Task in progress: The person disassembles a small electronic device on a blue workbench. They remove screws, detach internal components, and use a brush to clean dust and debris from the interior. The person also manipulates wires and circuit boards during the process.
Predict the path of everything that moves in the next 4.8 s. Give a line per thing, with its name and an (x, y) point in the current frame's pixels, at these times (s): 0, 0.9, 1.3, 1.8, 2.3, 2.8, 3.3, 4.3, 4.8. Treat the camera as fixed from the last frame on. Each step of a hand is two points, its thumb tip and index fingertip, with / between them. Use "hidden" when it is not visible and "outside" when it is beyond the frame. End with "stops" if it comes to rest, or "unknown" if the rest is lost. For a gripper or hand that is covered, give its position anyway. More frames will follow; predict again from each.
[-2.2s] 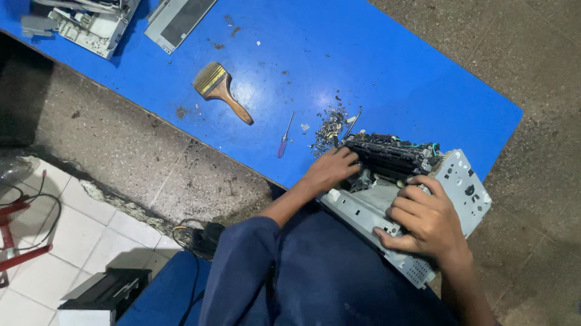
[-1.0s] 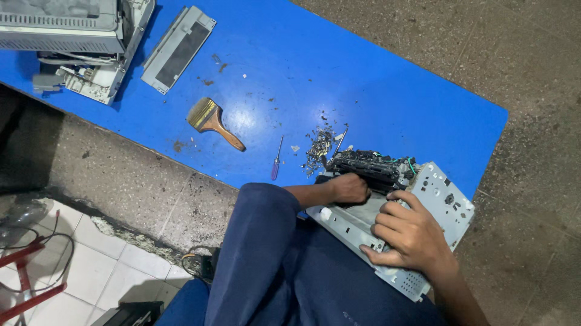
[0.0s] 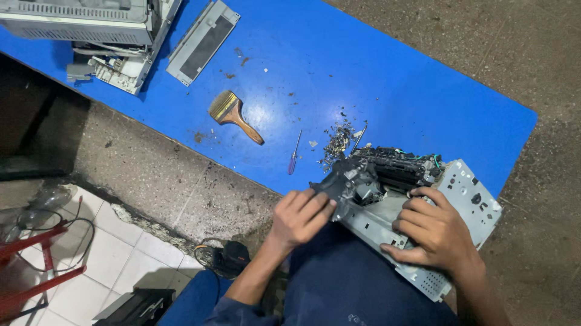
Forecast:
black plastic guide bracket: (340, 183) (304, 168) (347, 193) (385, 218) (380, 213) (378, 213) (349, 193) (343, 186) (331, 158)
left hand: (326, 207)/(329, 201) (303, 183)/(293, 173) (344, 208)/(330, 195) (360, 246)/(368, 236) (365, 245)/(373, 242) (352, 234)/(358, 224) (342, 200)/(323, 183) (351, 182)/(355, 169) (321, 152)/(320, 138)
right hand: (384, 244)/(398, 228) (384, 253)/(395, 224) (383, 250)/(406, 198) (383, 246)/(395, 219) (384, 248)/(395, 219) (381, 246)/(392, 216) (385, 250)/(389, 205) (382, 249)/(392, 203) (386, 249)/(396, 202)

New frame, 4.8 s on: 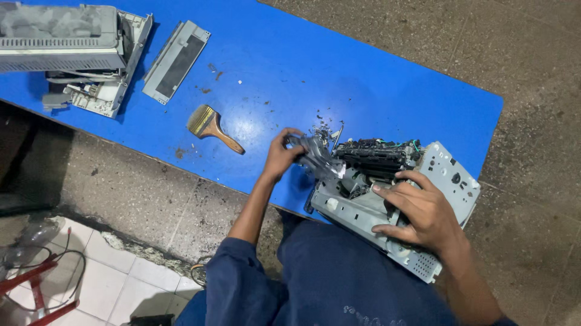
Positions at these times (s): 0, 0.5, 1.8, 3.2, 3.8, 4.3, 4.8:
black plastic guide bracket: (316, 158) (342, 175) (344, 177) (345, 172) stops
left hand: (306, 153)/(303, 139) (333, 176)/(323, 175) (334, 180)/(328, 170) (341, 176)/(326, 168) (341, 175)/(323, 167) (337, 172)/(324, 170) (342, 180)/(322, 164)
right hand: (372, 234)/(374, 187) (371, 233)/(375, 187) (372, 231)/(374, 187) (383, 228)/(388, 192) (385, 229)/(389, 197) (385, 226)/(388, 195) (382, 224)/(385, 192)

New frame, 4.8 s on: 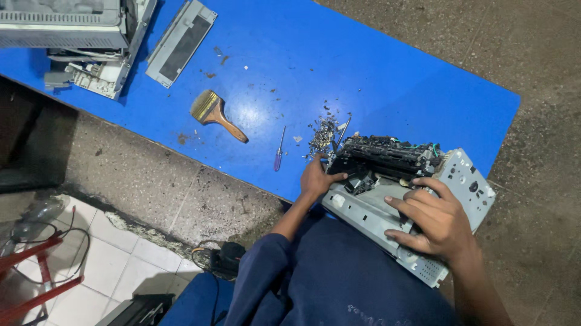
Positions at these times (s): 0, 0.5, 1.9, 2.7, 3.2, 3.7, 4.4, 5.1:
gray metal printer chassis: (405, 198) (392, 197) (395, 195) (398, 196) (401, 196) (404, 198) (406, 200) (399, 200)
left hand: (346, 178)/(326, 159) (340, 180)/(326, 155) (336, 187)/(338, 172) (336, 190)/(334, 174) (338, 181)/(338, 176) (337, 187)/(338, 172) (342, 186)/(345, 175) (340, 184)/(348, 175)
right hand: (386, 231)/(391, 199) (493, 235)/(554, 183) (519, 218)/(544, 159) (513, 213)/(531, 156) (505, 212)/(522, 148) (439, 200)/(458, 142) (436, 207)/(444, 146) (423, 206)/(432, 142)

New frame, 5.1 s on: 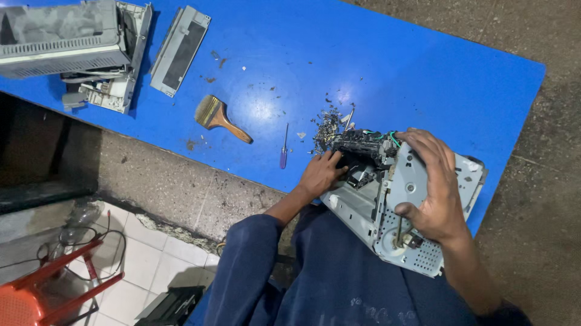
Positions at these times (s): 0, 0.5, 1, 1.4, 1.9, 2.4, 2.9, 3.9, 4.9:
gray metal printer chassis: (392, 195) (396, 192) (399, 193) (402, 190) (404, 190) (400, 190) (400, 193) (419, 199) (393, 186)
black plastic guide bracket: (349, 166) (342, 163) (346, 162) (347, 155) (347, 154) (342, 158) (345, 162) hidden hidden
wooden-handled paintbrush: (220, 118) (220, 118) (220, 118) (220, 118) (220, 118) (220, 118) (220, 118) (220, 118) (184, 125)
left hand: (339, 178)/(347, 168) (346, 169)/(325, 151) (353, 166)/(323, 148) (359, 159)/(317, 138) (357, 162)/(316, 140) (351, 169)/(329, 151) (353, 174)/(332, 148) (360, 184)/(345, 169) (199, 141)/(209, 129)
right hand: (394, 208)/(407, 136) (408, 211)/(428, 140) (424, 202)/(448, 137) (407, 202)/(443, 138) (423, 204)/(453, 139) (417, 210)/(450, 140) (420, 199)/(466, 141) (532, 183)/(513, 157) (371, 228)/(377, 225)

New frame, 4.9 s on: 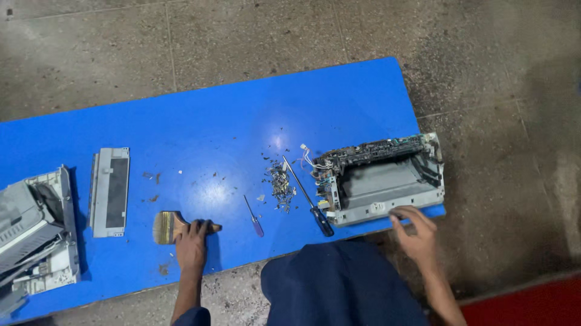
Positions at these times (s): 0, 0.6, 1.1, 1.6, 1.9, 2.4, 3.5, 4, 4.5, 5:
gray metal printer chassis: (379, 179) (379, 179) (391, 182) (393, 183) (395, 181) (397, 182) (397, 181) (398, 182) (399, 181) (397, 176)
wooden-handled paintbrush: (182, 227) (386, 221) (423, 148) (430, 140) (422, 137) (447, 148) (435, 142) (435, 148) (388, 139) (378, 132)
left hand: (202, 235)/(207, 218) (394, 243)/(407, 227) (365, 171)/(343, 144) (358, 169)/(351, 149) (358, 168)/(351, 149) (360, 168)/(352, 147) (358, 165)/(351, 146) (359, 166)/(352, 147) (359, 167)/(336, 144) (358, 164)/(334, 141)
right hand: (393, 217)/(396, 211) (367, 233)/(362, 213) (407, 150)/(407, 136) (411, 146)/(414, 135) (407, 145)/(409, 136) (433, 149)/(435, 137) (420, 145)/(426, 134) (423, 148)/(428, 138) (371, 140)/(372, 132) (367, 136)/(378, 139)

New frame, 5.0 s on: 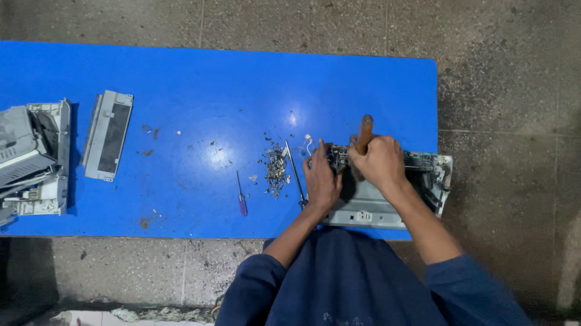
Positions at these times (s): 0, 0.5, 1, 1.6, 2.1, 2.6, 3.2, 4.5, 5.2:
gray metal printer chassis: (383, 187) (384, 192) (389, 193) (387, 190) (380, 192) (369, 203) (368, 168) (355, 148) (362, 151)
wooden-handled paintbrush: (360, 147) (358, 164) (363, 165) (365, 169) (383, 218) (275, 188) (221, 165) (220, 173) (220, 173)
left hand: (341, 170)/(320, 142) (341, 172)/(321, 139) (342, 177)/(323, 143) (343, 174)/(325, 142) (351, 209)/(340, 182) (269, 194)/(260, 182) (230, 173)/(207, 172) (365, 223)/(367, 202) (352, 182)/(350, 156)
right hand: (354, 144)/(366, 150) (348, 159)/(348, 147) (354, 155)/(352, 143) (355, 165)/(357, 147) (374, 223)/(380, 211) (327, 243)/(335, 211) (340, 221)/(341, 198) (394, 136)/(380, 112) (386, 206)/(411, 179)

